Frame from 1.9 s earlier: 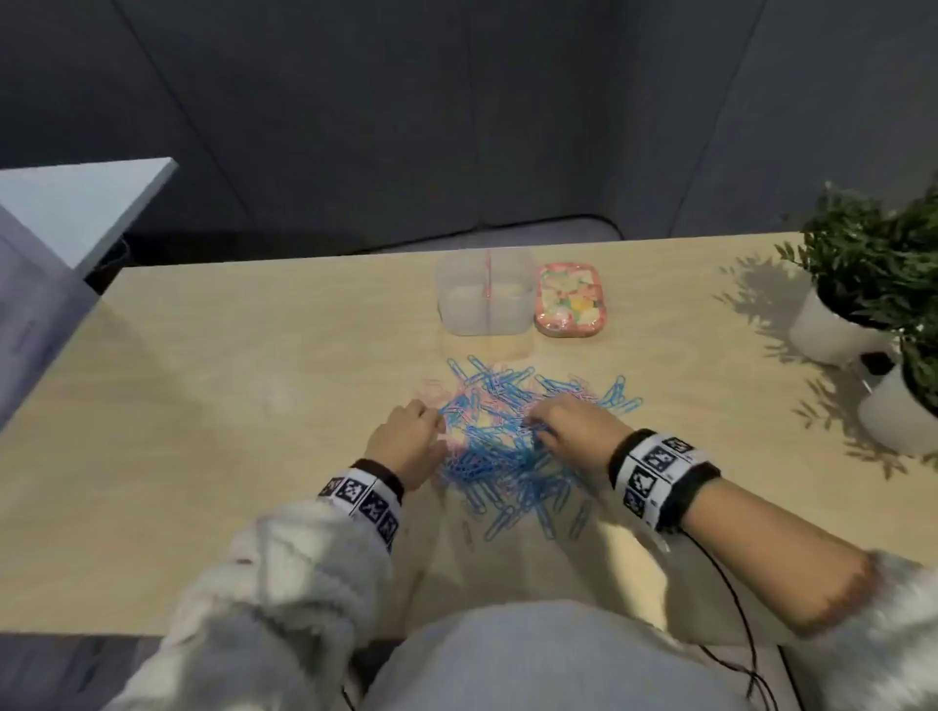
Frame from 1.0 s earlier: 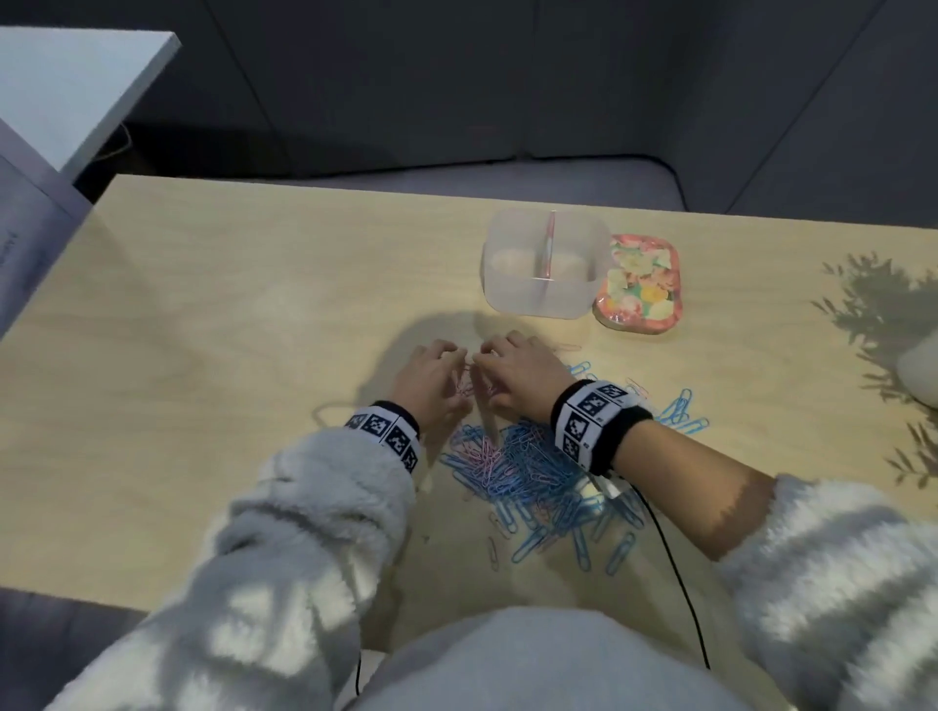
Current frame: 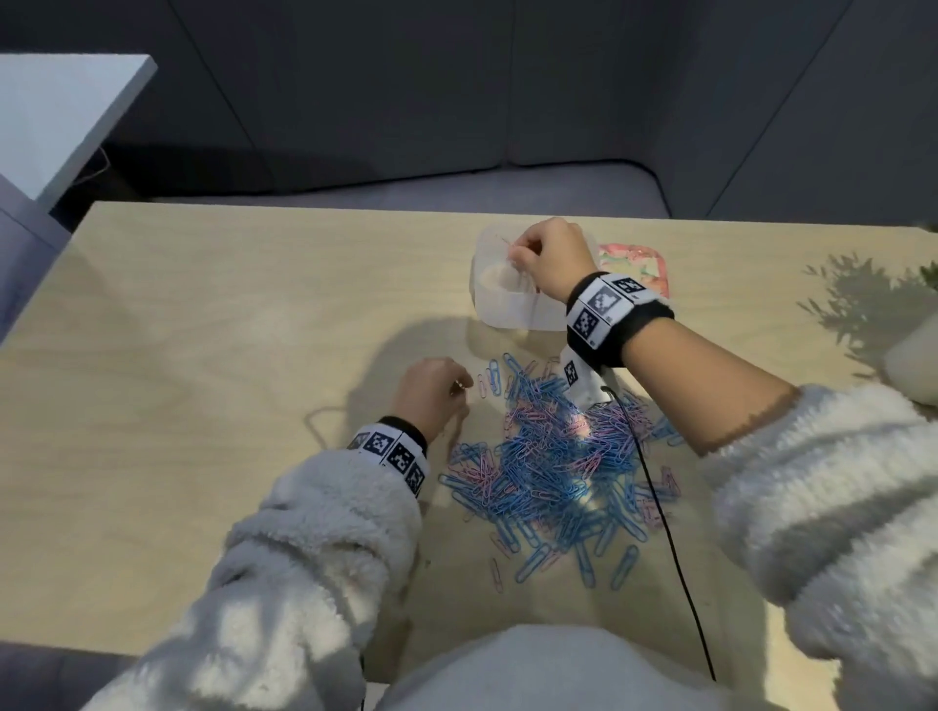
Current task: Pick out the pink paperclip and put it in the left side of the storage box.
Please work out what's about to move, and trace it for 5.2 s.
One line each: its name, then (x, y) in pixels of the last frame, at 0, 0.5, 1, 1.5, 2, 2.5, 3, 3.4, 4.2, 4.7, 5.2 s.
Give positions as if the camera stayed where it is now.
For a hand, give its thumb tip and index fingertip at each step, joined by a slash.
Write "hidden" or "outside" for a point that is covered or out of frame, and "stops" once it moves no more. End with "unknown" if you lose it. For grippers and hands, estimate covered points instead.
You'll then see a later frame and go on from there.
blue paperclip: (494, 378) (494, 378) (494, 378) (500, 379) (483, 371) (467, 363) (451, 355) stops
pink paperclips: (463, 387) (518, 261) hidden hidden hidden hidden hidden hidden hidden hidden hidden
pink paperclips: hidden hidden (538, 377) (533, 378) (528, 355) (522, 329) (515, 300) (497, 274) hidden hidden hidden
pink paperclips: hidden hidden hidden hidden (481, 378) (483, 383) (479, 391) (483, 303) hidden hidden hidden
left hand: (464, 384)/(469, 378) (515, 249)/(522, 251) (471, 376)/(480, 369) (499, 356)/(488, 355) (458, 346)/(464, 334) (487, 380)/(483, 379) (472, 388)/(468, 389) (476, 304)/(477, 307) (483, 447)/(472, 441) (505, 428)/(492, 422) (458, 433)/(460, 427)
right hand: (515, 248)/(522, 262) (560, 292)/(558, 314) (563, 407)/(548, 412) (538, 379)/(545, 381) (548, 366)/(542, 365) (503, 375)/(524, 385) (511, 308)/(516, 312) (531, 267)/(510, 244) (542, 384)/(529, 389) (520, 420)/(521, 419) (560, 370)/(550, 379)

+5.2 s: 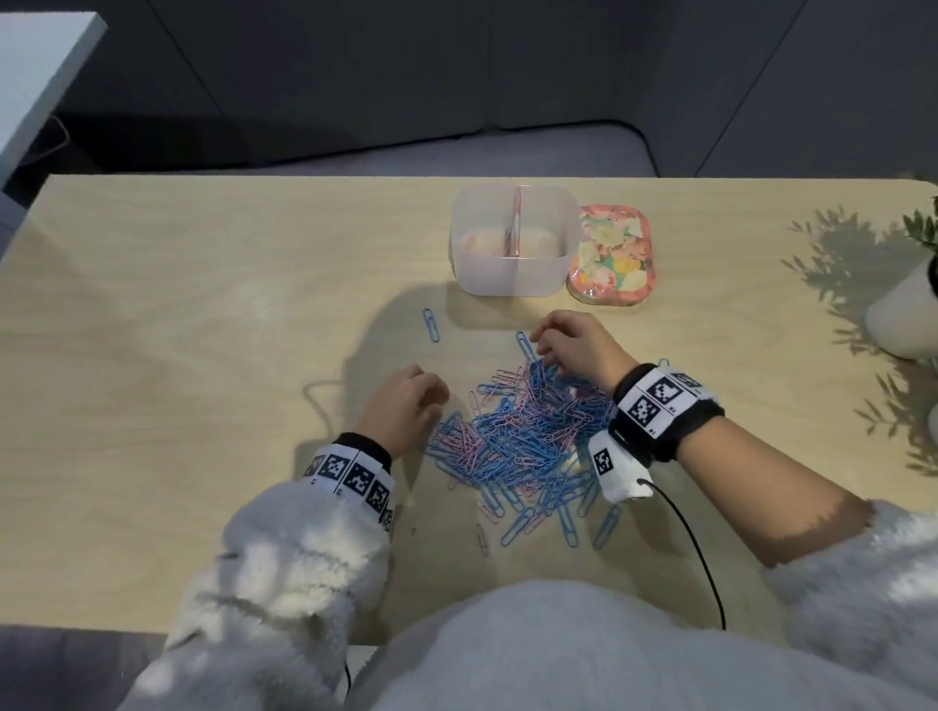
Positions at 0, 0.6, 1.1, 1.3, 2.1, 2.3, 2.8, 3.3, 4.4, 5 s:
pink paperclips: hidden (524, 363) (514, 364) (514, 375) (471, 375) (470, 395) (433, 416) (447, 415) (479, 233) (484, 202)
pink paperclips: hidden (473, 396) (445, 385) (434, 386) (412, 393) (390, 395) (386, 418) (399, 429) (436, 419) (467, 223)
left hand: (441, 403)/(443, 397) (470, 390)/(471, 389) (439, 386)/(445, 382) (432, 381)/(435, 384) (408, 381)/(407, 386) (390, 382)/(392, 386) (390, 404)/(372, 417) (397, 429)/(389, 425) (444, 419)/(437, 419) (460, 207)/(455, 212)
right hand: (542, 335)/(531, 345) (524, 350)/(525, 354) (512, 361)/(541, 368) (519, 365)/(527, 372) (469, 370)/(479, 381) (471, 394)/(476, 393) (444, 400)/(429, 416) (456, 404)/(450, 414) (484, 220)/(481, 242) (489, 193)/(484, 179)

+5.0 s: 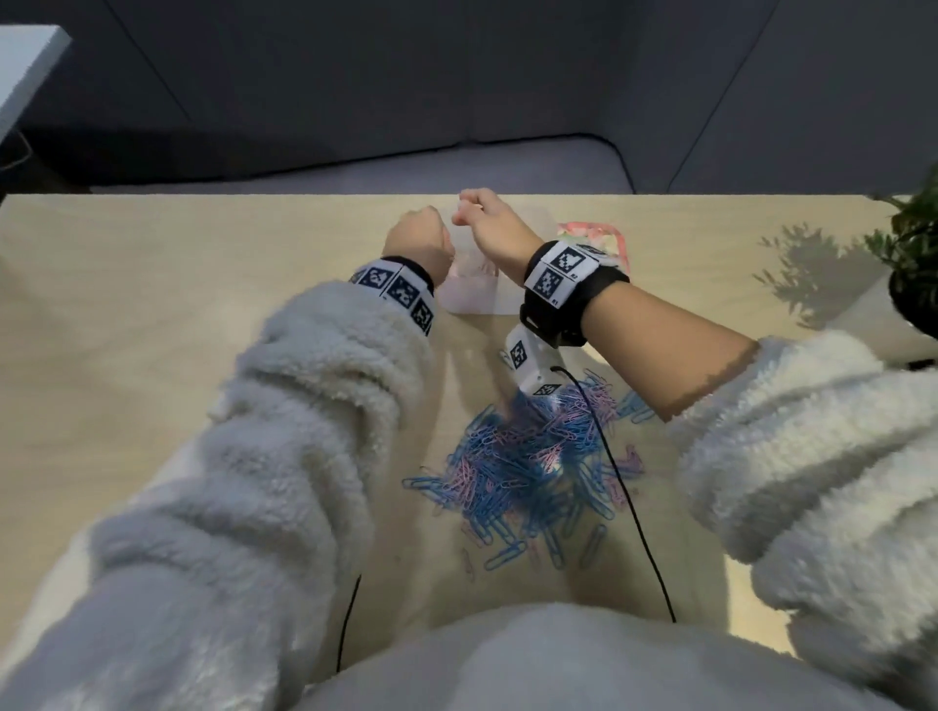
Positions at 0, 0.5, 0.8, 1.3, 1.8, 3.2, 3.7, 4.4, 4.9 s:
bunch of pink paperclips: hidden hidden hidden (622, 403) (614, 406) (650, 407) (698, 410) (657, 455) (632, 465)
bunch of pink paperclips: hidden hidden hidden hidden hidden (540, 378) (598, 403) stops
left hand: (438, 228)/(434, 232) (458, 234)/(464, 223) (532, 383)/(541, 371) (537, 428)/(528, 420) (589, 411)/(581, 397) (543, 378)/(549, 374) (601, 398)/(604, 407) (609, 400)/(599, 392) (605, 387)/(606, 404)
right hand: (467, 214)/(461, 199) (532, 282)/(508, 271) (613, 394)/(593, 385) (622, 402)/(626, 405) (604, 421)/(615, 410) (640, 407)/(642, 411) (691, 406)/(689, 419) (646, 455)/(660, 465) (636, 468)/(639, 467)

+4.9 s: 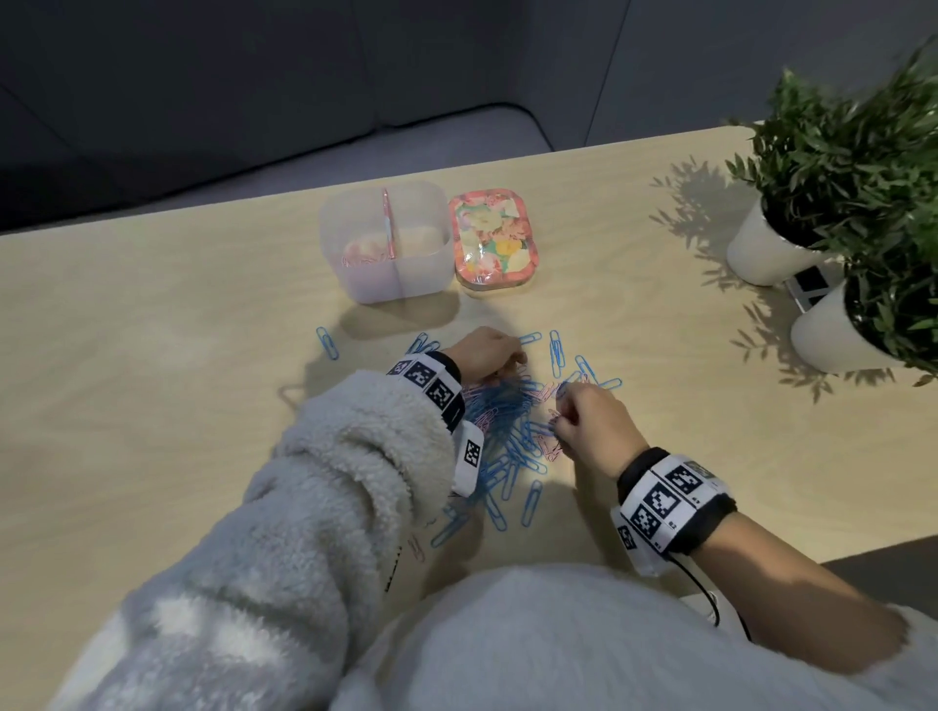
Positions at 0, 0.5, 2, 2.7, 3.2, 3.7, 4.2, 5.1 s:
bunch of pink paperclips: (558, 419) (626, 402) (565, 376) (550, 343) (554, 349) (444, 235) (380, 248) (361, 252)
bunch of pink paperclips: (516, 362) (541, 387) (478, 351) (505, 358) (468, 356) (425, 354) (338, 234) hidden
left hand: (520, 349)/(521, 366) (542, 387)/(533, 375) (484, 322)/(487, 339) (507, 373)/(503, 363) (504, 369)/(498, 363) (438, 361)/(428, 363) (349, 243)/(333, 250) (447, 404)/(443, 394)
right hand: (563, 421)/(564, 420) (620, 372)/(612, 384) (542, 346)/(563, 367) (545, 343)/(545, 347) (550, 353)/(549, 360) (424, 216)/(416, 219) (362, 179)/(341, 193) (531, 341)/(505, 338)

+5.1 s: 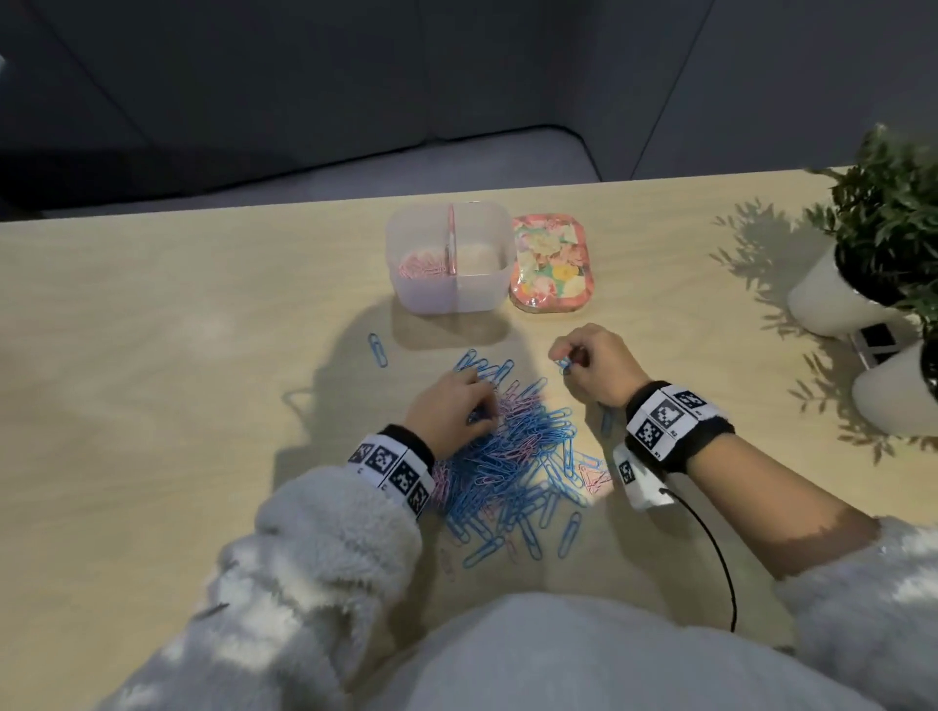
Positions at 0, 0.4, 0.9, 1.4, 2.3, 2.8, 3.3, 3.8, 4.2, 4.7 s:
bunch of pink paperclips: hidden (520, 403) (565, 384) (599, 380) (581, 378) (561, 391) (580, 409) (557, 400) (560, 398) (585, 388)
bunch of pink paperclips: hidden hidden (477, 386) (466, 353) (512, 387) (524, 380) (517, 411) (447, 369) (468, 389) (486, 410)
left hand: (492, 423)/(488, 413) (496, 400)/(495, 390) (473, 385)/(477, 386) (468, 339)/(474, 346) (511, 373)/(503, 374) (528, 373)/(526, 385) (523, 410)/(513, 407) (454, 363)/(457, 368) (473, 388)/(471, 392) (490, 405)/(481, 404)
right hand: (581, 369)/(554, 363) (521, 413)/(522, 404) (563, 391)/(560, 384) (601, 371)/(593, 368) (576, 383)/(575, 381) (562, 394)/(571, 406) (564, 384)/(565, 394) (551, 412)/(566, 413) (552, 408)/(567, 409) (583, 387)/(581, 398)

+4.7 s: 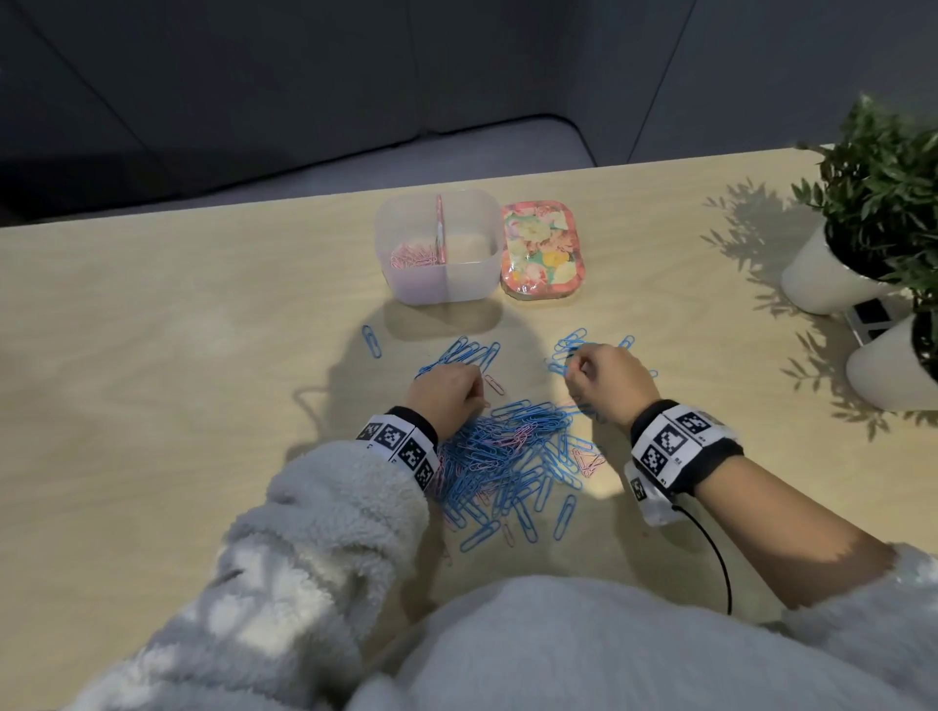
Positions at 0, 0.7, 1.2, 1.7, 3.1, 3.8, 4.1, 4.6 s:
bunch of pink paperclips: (577, 372) (559, 365) (482, 383) (517, 370) (436, 250) hidden hidden hidden
bunch of pink paperclips: (479, 397) (430, 363) (446, 374) (458, 365) hidden (420, 241) (425, 255) (410, 255)
left hand: (483, 392)/(474, 392) (428, 352)/(442, 347) (451, 378)/(444, 374) (466, 366)/(458, 362) (477, 383)/(475, 376) (408, 233)/(411, 230) (409, 250)/(424, 243) (400, 378)/(395, 378)
right hand: (575, 371)/(574, 383) (555, 367)/(553, 365) (474, 396)/(481, 387) (511, 368)/(516, 378) (460, 224)/(436, 236) (470, 392)/(473, 392) (486, 392)/(480, 393) (445, 360)/(447, 366)

